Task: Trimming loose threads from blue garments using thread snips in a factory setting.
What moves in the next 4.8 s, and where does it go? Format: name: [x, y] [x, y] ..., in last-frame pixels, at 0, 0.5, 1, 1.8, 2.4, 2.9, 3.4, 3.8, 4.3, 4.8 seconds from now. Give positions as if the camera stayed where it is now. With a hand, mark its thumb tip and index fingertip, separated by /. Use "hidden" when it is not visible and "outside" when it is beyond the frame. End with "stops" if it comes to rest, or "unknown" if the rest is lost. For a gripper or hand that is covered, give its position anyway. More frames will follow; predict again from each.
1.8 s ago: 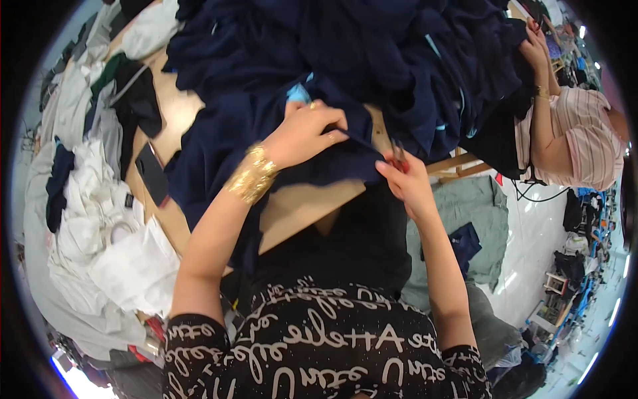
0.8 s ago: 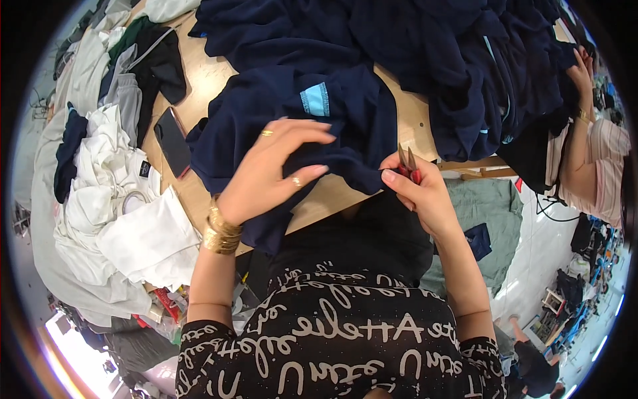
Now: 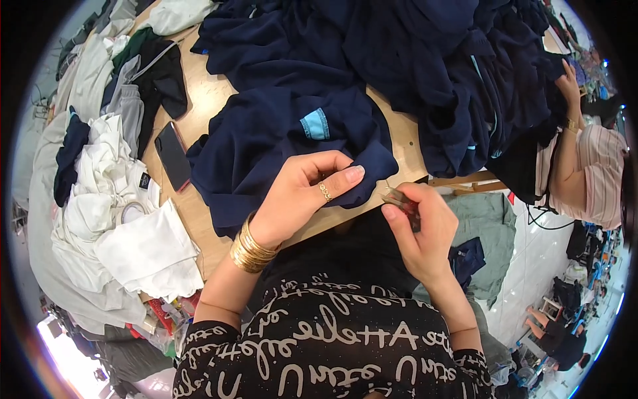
navy blue trousers: [289, 145] [290, 148] [281, 145] [288, 161] [326, 185] [335, 182] [336, 178] [337, 182] stops
red-handled thread snips: [401, 202] [390, 201] [420, 199] [412, 142] [376, 140] [383, 159] [384, 164] [388, 165] [381, 162] [378, 163]
left hand: [359, 171]/[356, 185] [362, 183]/[359, 192] [359, 187]/[352, 191] [243, 128]/[231, 117] [321, 169]/[326, 149] [323, 167]/[319, 136] [319, 155]/[295, 113] [329, 167]/[304, 122] [330, 169]/[309, 128] [331, 171]/[310, 130]
right hand: [382, 206]/[399, 191] [374, 205]/[391, 192] [381, 199]/[406, 160] [387, 140]/[382, 125] [339, 152]/[341, 131] [349, 168]/[352, 143] [355, 166]/[364, 151] [361, 164]/[386, 139] [355, 169]/[373, 140] [358, 170]/[375, 141]

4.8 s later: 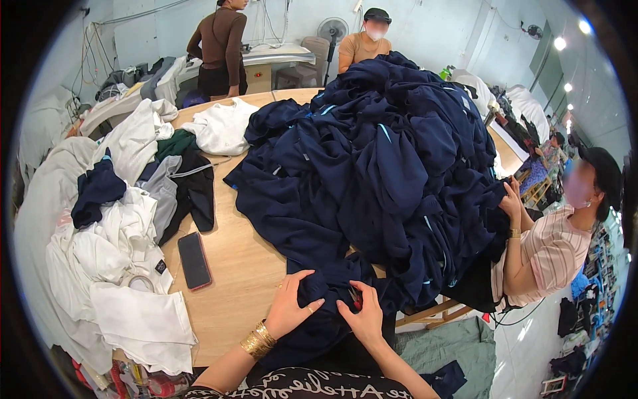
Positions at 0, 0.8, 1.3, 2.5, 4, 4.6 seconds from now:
navy blue trousers: [327, 311] [328, 312] [332, 312] [346, 301] [353, 312] [367, 312]
red-handled thread snips: [356, 298] [357, 300] [359, 297] [453, 248] [452, 275] [460, 284]
right hand: [341, 303]/[355, 283] [341, 303]/[354, 286] [352, 302]/[356, 286] [434, 249]/[432, 242] [425, 286]/[429, 286] [435, 294]/[438, 289]

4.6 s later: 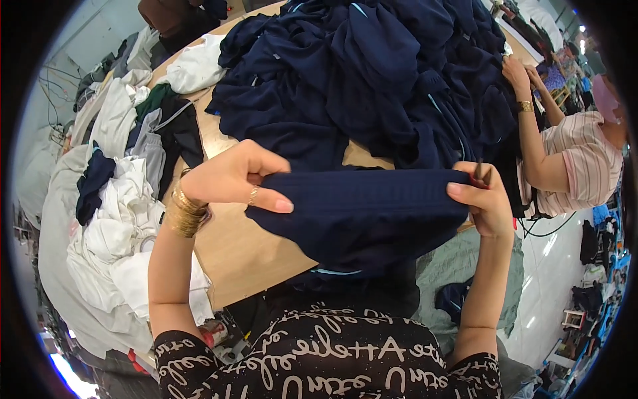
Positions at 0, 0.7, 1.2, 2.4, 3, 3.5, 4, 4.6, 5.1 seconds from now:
navy blue trousers: [359, 214] [329, 220] [323, 225] [318, 221] [335, 205] [351, 210] [353, 205] [336, 214] [338, 214]
red-handled thread snips: [480, 175] [383, 162] [336, 198] [349, 221] [339, 235] [354, 275] [349, 239] [371, 242] [375, 242]
left hand: [286, 209]/[274, 200] [289, 201]/[280, 194] [292, 205]/[284, 196] [294, 203]/[289, 201] [323, 228]/[322, 219] [313, 210]/[309, 205] [313, 201]/[311, 196] [322, 205]/[320, 197] [326, 218]/[320, 174]
right hand: [449, 188]/[452, 181] [371, 169]/[384, 167] [325, 194]/[330, 186] [324, 217]/[322, 205] [341, 237]/[339, 225] [342, 298]/[341, 286] [327, 241]/[333, 232] [348, 233]/[346, 213] [351, 250]/[365, 237]

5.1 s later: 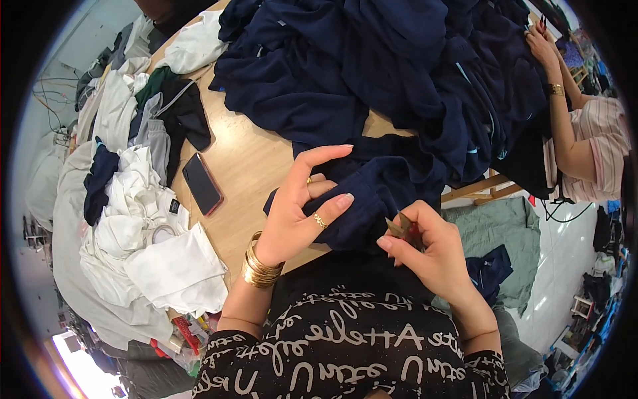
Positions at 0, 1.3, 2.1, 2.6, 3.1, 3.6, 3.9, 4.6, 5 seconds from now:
navy blue trousers: [364, 199] [354, 190] [363, 196] stops
red-handled thread snips: [405, 231] [413, 222] [385, 209] [389, 222] [386, 211] [395, 214] [398, 211] [387, 213] [382, 212]
left hand: [350, 205]/[342, 154] [360, 214]/[350, 159] [356, 229]/[359, 153] [355, 221]/[359, 195] [356, 217]/[363, 205] [358, 216]/[363, 207] [360, 211]/[363, 203] [362, 211]/[366, 208] [362, 212]/[365, 209]
right hand: [379, 241]/[394, 225] [381, 218]/[386, 196] [391, 207]/[410, 211] [393, 218]/[404, 216] [395, 214]/[413, 213] [391, 224]/[403, 210] [392, 220]/[411, 209] [385, 219]/[409, 216] [381, 219]/[404, 216]

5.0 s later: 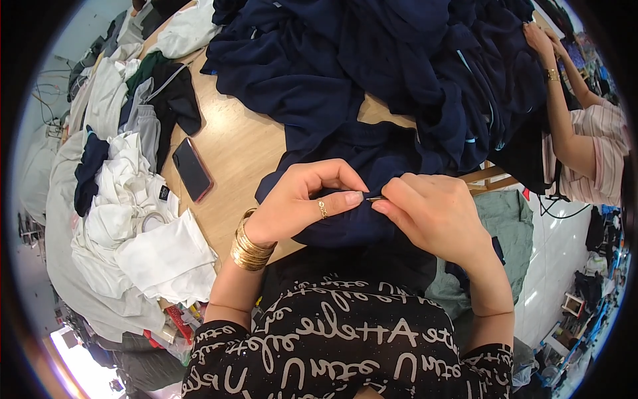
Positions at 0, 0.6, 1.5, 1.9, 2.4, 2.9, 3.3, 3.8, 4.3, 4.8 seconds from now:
red-handled thread snips: [379, 199] [384, 203] [394, 183] [388, 206] [389, 204] [390, 203] [387, 205] [418, 213] [397, 215] [407, 197]
right hand: [377, 206]/[402, 203] [384, 206]/[409, 200] [390, 192]/[413, 195] [384, 214]/[406, 207] [495, 297]/[473, 268] [388, 211]/[406, 206] [384, 213]/[403, 208] [383, 211]/[394, 179] [375, 211]/[375, 188] [390, 207]/[406, 189]

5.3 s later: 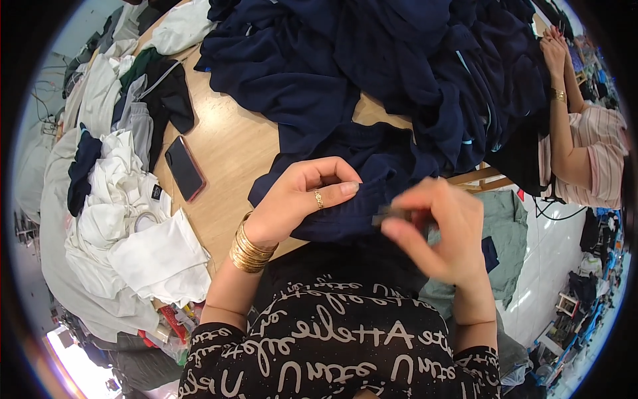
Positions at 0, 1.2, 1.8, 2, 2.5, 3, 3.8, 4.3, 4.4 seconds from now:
red-handled thread snips: [401, 217] [395, 195] [395, 211] [395, 216] [403, 238] [409, 238] [438, 223] [466, 207] [435, 211]
left hand: [354, 187]/[356, 189] [351, 186]/[358, 187] [353, 183]/[358, 186] [354, 185]/[359, 187] [360, 196]/[357, 173] [359, 206]/[353, 165] [357, 197]/[358, 177] [357, 202]/[355, 176] [359, 216]/[357, 184]
right hand: [386, 224]/[404, 211] [393, 199]/[403, 199] [389, 217]/[409, 211] [387, 221]/[406, 212] [374, 216]/[381, 210] [375, 224]/[379, 205] [392, 218]/[397, 200] [421, 196]/[430, 193] [391, 210]/[416, 184]

